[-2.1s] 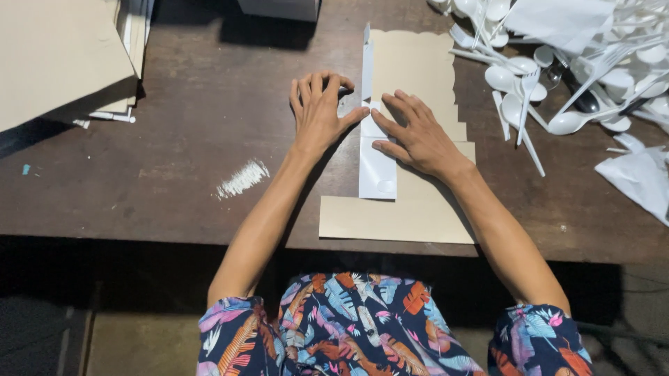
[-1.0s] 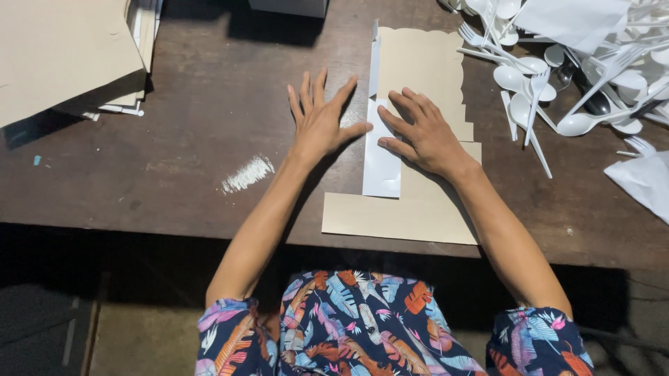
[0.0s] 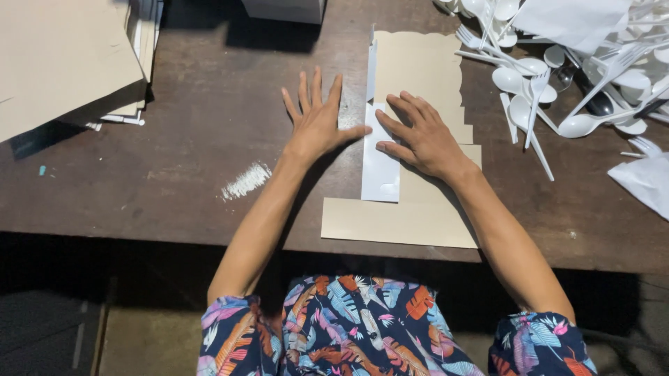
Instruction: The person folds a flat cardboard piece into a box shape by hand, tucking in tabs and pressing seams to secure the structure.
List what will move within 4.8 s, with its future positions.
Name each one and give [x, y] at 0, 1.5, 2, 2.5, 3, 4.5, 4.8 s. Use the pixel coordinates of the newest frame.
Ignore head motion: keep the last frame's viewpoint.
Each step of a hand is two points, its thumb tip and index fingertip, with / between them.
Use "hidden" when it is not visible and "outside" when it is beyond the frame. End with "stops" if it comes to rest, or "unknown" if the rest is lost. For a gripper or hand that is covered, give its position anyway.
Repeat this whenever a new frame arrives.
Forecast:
beige and white cardboard box blank: [414, 138] [413, 128] [414, 126] [415, 124] [414, 124] [397, 177] [398, 176]
left hand: [373, 134]/[339, 76] [371, 187]/[369, 168] [366, 222]/[367, 163] [368, 198]/[362, 154] [369, 189]/[361, 154] [443, 103]/[418, 66] [417, 103]/[415, 65]
right hand: [379, 145]/[374, 114] [382, 200]/[379, 163] [381, 206]/[377, 158] [381, 207]/[377, 158] [380, 208]/[378, 160] [430, 67]/[443, 77] [425, 56]/[428, 69]

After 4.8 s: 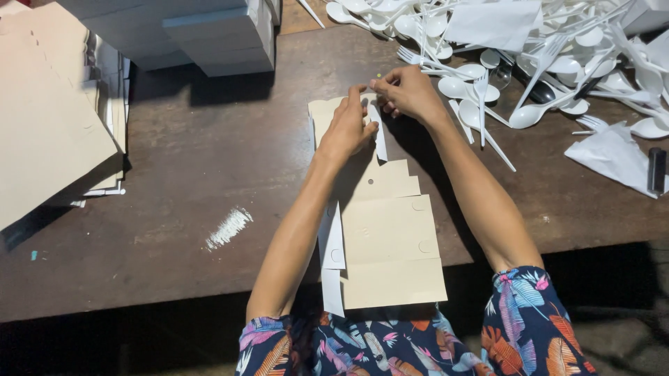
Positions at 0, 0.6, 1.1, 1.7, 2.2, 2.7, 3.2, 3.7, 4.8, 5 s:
left hand: [374, 125]/[365, 91] [377, 135]/[369, 104] [385, 161]/[369, 108] [379, 165]/[365, 103] [378, 166]/[365, 103] [379, 166]/[366, 104] [381, 154]/[364, 97] [384, 188]/[419, 169] [385, 197]/[415, 170] [385, 184]/[403, 178]
right hand: [370, 83]/[376, 93] [376, 94]/[379, 83] [383, 154]/[388, 116] [373, 104]/[385, 77] [380, 155]/[388, 112] [374, 110]/[388, 79] [408, 167]/[414, 151] [429, 233]/[450, 215] [464, 278]/[467, 250] [454, 291]/[460, 266]

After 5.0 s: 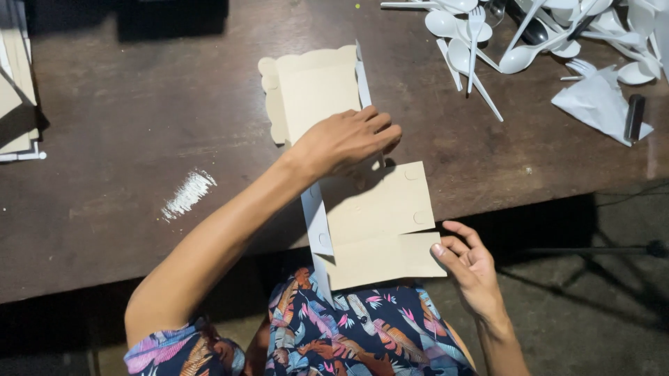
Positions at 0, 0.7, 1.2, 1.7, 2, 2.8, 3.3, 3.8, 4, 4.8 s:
beige and white cardboard box blank: [343, 163] [333, 154] [327, 147] [332, 124] [333, 123] [332, 125] [324, 111] [308, 91] stops
left hand: [368, 140]/[388, 133] [354, 163]/[365, 125] [360, 159]/[361, 135] [342, 190]/[359, 134] [353, 209]/[354, 150] [423, 166]/[396, 111] [354, 145]/[351, 109] [342, 121]/[333, 84] stops
right hand: [438, 250]/[443, 224] [428, 269]/[384, 202] [365, 246]/[358, 202] [358, 214]/[341, 191] [352, 211]/[358, 174] [360, 210]/[365, 185] [369, 175]/[359, 148] [350, 74]/[349, 58] [344, 52]/[365, 29] [374, 194]/[375, 144]

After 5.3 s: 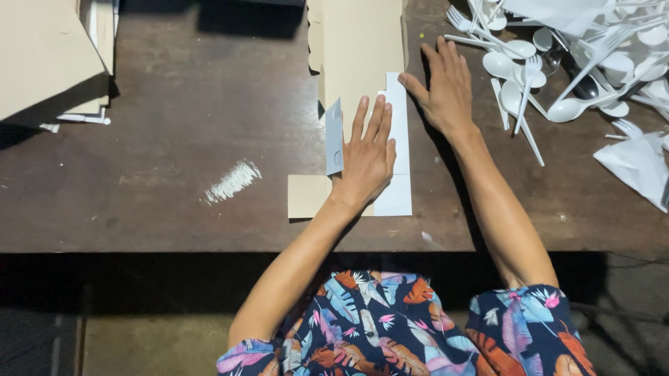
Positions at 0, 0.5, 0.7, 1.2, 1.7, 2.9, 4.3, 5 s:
beige and white cardboard box blank: [363, 108] [364, 106] [363, 107] [364, 110] [361, 114] [368, 105] [377, 95] [376, 92]
left hand: [393, 140]/[389, 106] [392, 140]/[390, 108] [392, 139]/[390, 108] [391, 134]/[385, 94] [304, 172]/[322, 165] [342, 196]/[324, 182] [442, 143]/[430, 149] [448, 141]/[432, 151]
right hand: [397, 77]/[423, 48] [401, 183]/[422, 134] [403, 215]/[423, 161] [394, 160]/[398, 118] [412, 164]/[384, 154] [417, 190]/[428, 157] [439, 147]/[449, 127] [439, 142]/[453, 130]

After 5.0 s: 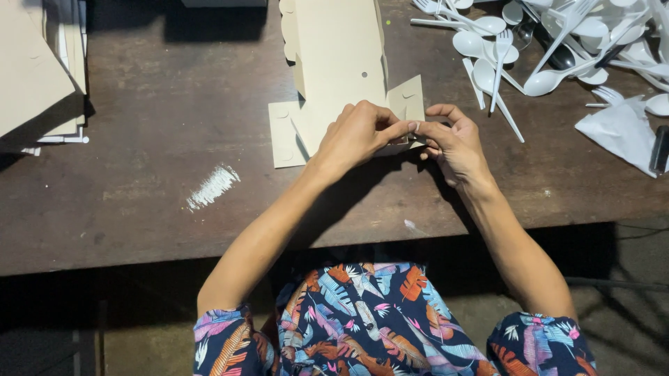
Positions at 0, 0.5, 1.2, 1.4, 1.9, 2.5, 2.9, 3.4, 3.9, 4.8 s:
beige and white cardboard box blank: [343, 84] [345, 83] [345, 83] [346, 82] [341, 81] [339, 80] stops
left hand: [415, 125]/[403, 137] [408, 125]/[410, 124] [404, 132]/[405, 126] [404, 134]/[404, 126] [404, 123]/[401, 109] [292, 150]/[277, 143] [308, 155]/[289, 124] [312, 148]/[297, 123] [305, 139]/[303, 127] [288, 103]/[285, 104]
right hand: [413, 127]/[428, 114] [412, 126]/[426, 117] [424, 132]/[425, 123] [421, 134]/[422, 123] [416, 118]/[414, 115] [305, 138]/[307, 102] [314, 133]/[316, 115] [319, 143]/[313, 126] [329, 137]/[319, 125] [355, 78]/[358, 59]

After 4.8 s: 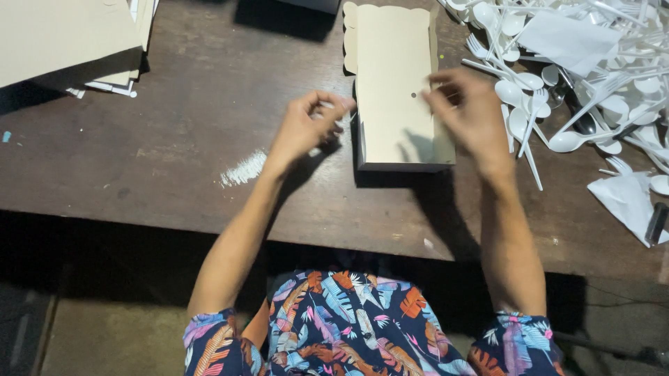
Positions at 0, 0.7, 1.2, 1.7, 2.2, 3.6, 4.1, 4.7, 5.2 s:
beige and white cardboard box blank: [396, 96] [396, 100] [405, 91] [405, 103] [401, 107] [388, 121] [388, 119] [389, 123] [389, 125]
left hand: [351, 108]/[342, 108] [361, 77]/[325, 42] [369, 75]/[361, 44] [368, 70]/[376, 63] [418, 144]/[407, 138] [426, 111]/[416, 100] [422, 122]/[417, 111] [428, 119]/[422, 103] [429, 117]/[413, 110]
right hand: [418, 99]/[422, 84] [431, 75]/[441, 75] [446, 75]/[450, 66] [445, 91]/[450, 89] [433, 101]/[443, 98] [441, 118]/[448, 100] [441, 121]/[446, 103] [447, 125]/[448, 101] [449, 126]/[447, 105]

